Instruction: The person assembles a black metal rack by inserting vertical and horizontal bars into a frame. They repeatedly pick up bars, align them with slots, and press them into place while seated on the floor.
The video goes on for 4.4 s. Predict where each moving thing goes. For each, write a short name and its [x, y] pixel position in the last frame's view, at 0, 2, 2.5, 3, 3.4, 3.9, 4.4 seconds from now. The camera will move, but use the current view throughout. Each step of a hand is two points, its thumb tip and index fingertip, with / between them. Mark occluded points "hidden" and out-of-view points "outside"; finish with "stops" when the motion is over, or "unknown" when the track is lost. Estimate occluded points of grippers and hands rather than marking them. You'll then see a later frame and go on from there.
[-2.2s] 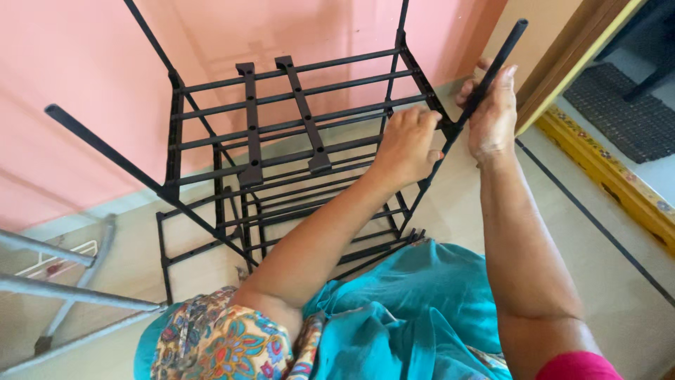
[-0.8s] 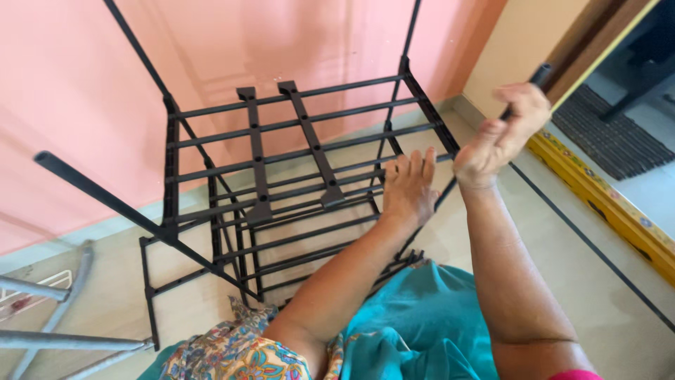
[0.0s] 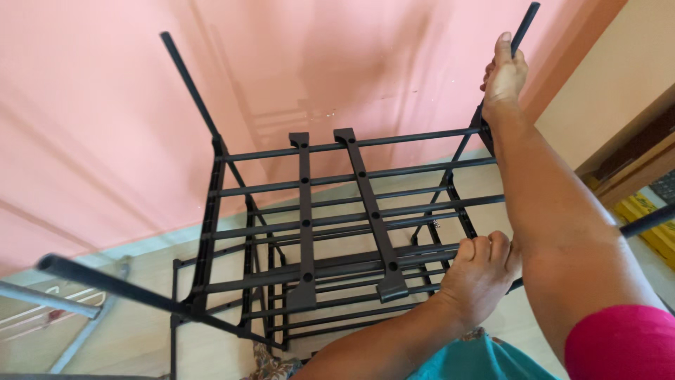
black metal tiered rack: [348, 227] [367, 232] stops
black plastic bracket with holes: [367, 201] [367, 201] [363, 170] [304, 210] [179, 175] outside [151, 51]
right hand: [511, 32]/[497, 56] [399, 259]/[400, 249] [361, 202]/[377, 173] [334, 240]/[337, 180] [253, 155]/[235, 115] [235, 7]/outside outside/[197, 4]

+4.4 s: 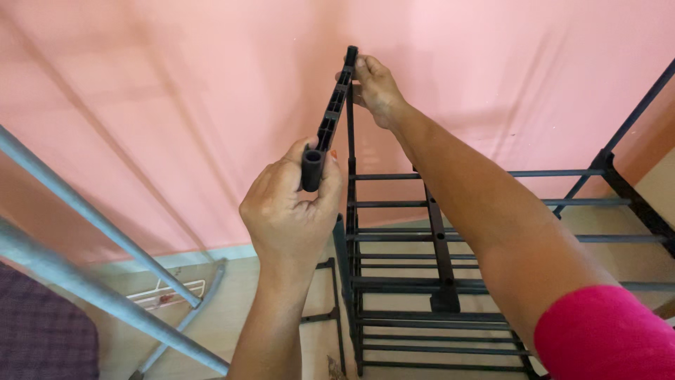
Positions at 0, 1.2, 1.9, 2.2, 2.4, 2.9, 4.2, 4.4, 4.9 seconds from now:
black plastic bracket with holes: [335, 106] [333, 111] [328, 112] [339, 119] [340, 121] [341, 125] [332, 126] stops
left hand: [328, 153]/[311, 140] [326, 145]/[312, 134] [321, 140]/[303, 132] [344, 158]/[324, 154] [348, 162]/[331, 156] [345, 171]/[330, 162] [317, 211]/[329, 201] [316, 212]/[329, 202] [285, 202]/[314, 199]
right hand: [358, 59]/[345, 68] [353, 91]/[353, 48] [354, 95]/[352, 59] [353, 97]/[343, 62] [349, 99]/[344, 63] [352, 104]/[349, 59] [330, 194]/[313, 171] [333, 195]/[313, 174] [327, 196]/[307, 176]

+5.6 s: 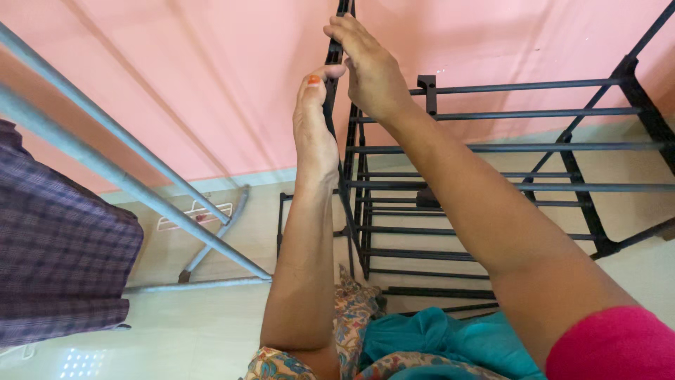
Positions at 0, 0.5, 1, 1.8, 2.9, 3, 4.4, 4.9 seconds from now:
black plastic bracket with holes: [336, 42] [322, 72] [343, 30] stops
black plastic bracket with holes: [430, 108] [430, 108] [440, 146] outside outside outside outside outside
left hand: [312, 82]/[340, 72] [302, 93]/[310, 70] [427, 165]/[426, 155] [478, 155]/[474, 145] outside outside outside outside
right hand: [354, 58]/[330, 27] [390, 78]/[374, 53] [430, 158]/[450, 151] outside outside outside outside outside

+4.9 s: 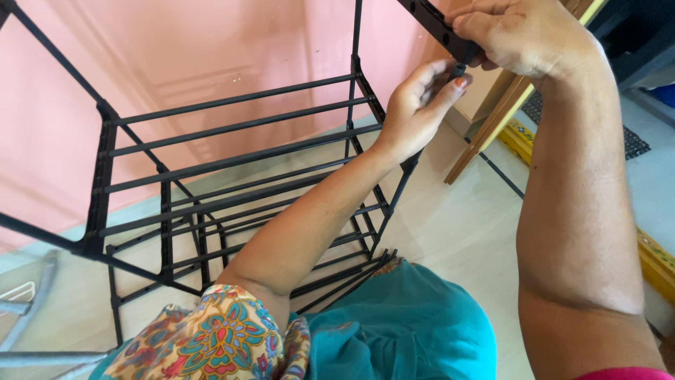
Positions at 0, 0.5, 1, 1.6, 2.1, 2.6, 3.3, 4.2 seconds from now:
black plastic bracket with holes: [427, 16] [426, 10] [424, 14] [427, 34] [409, 11] outside [432, 5] hidden
left hand: [460, 86]/[464, 65] [472, 82]/[476, 65] [472, 82]/[476, 74] [472, 87]/[432, 48] [440, 104]/[452, 35] [434, 99]/[459, 35] outside [362, 209]/[367, 176]
right hand: [460, 21]/[451, 33] [474, 30]/[478, 31] [467, 43]/[475, 39] [457, 44]/[461, 38] [441, 71]/[472, 35] [459, 60]/[478, 38] [479, 86]/[464, 71] [434, 137]/[446, 113]

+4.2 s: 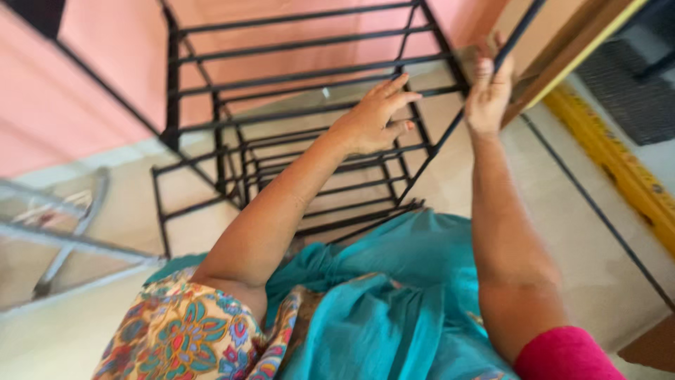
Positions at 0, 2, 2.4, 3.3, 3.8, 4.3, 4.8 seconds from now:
black metal tiered rack: [311, 106] hidden [320, 178] [317, 88] stops
black ladder-shaped side frame: [195, 206] [195, 206] [195, 206] [207, 216] [216, 182] [224, 176] [188, 225]

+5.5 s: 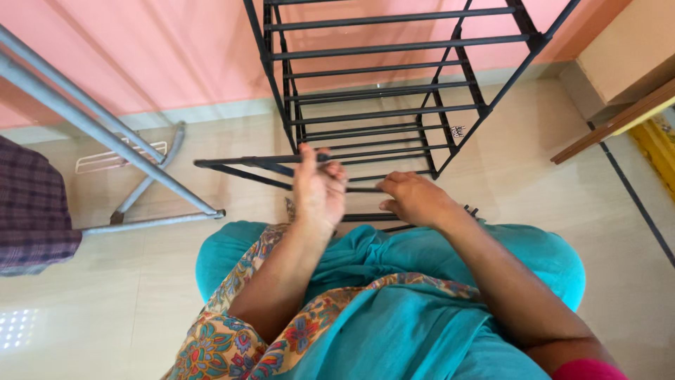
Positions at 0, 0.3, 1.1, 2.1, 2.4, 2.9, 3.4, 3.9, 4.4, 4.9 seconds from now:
black ladder-shaped side frame: [290, 171] [351, 170] [429, 167] [414, 189] [388, 203] [370, 192] [354, 185] [356, 172] [358, 155] [371, 219]
short black rod: hidden hidden [602, 72] [567, 169] [545, 173] [509, 189] [560, 176] [480, 209] [510, 268] [526, 244]
left hand: [304, 148]/[319, 155] [397, 157]/[407, 168] [329, 124]/[315, 102] [371, 147]/[348, 122] [455, 185]/[451, 159] [438, 190]/[439, 174] [406, 160]/[401, 144] [408, 109]/[404, 92] [441, 225]/[432, 199] [452, 236]/[452, 209]
right hand: [385, 209]/[379, 187] [427, 184]/[429, 182] [462, 199]/[458, 190] [491, 168]/[498, 154] [469, 176]/[473, 162] [454, 185]/[463, 187] [504, 164]/[523, 153] [444, 216]/[430, 206] [459, 270]/[458, 251] [482, 235]/[480, 217]

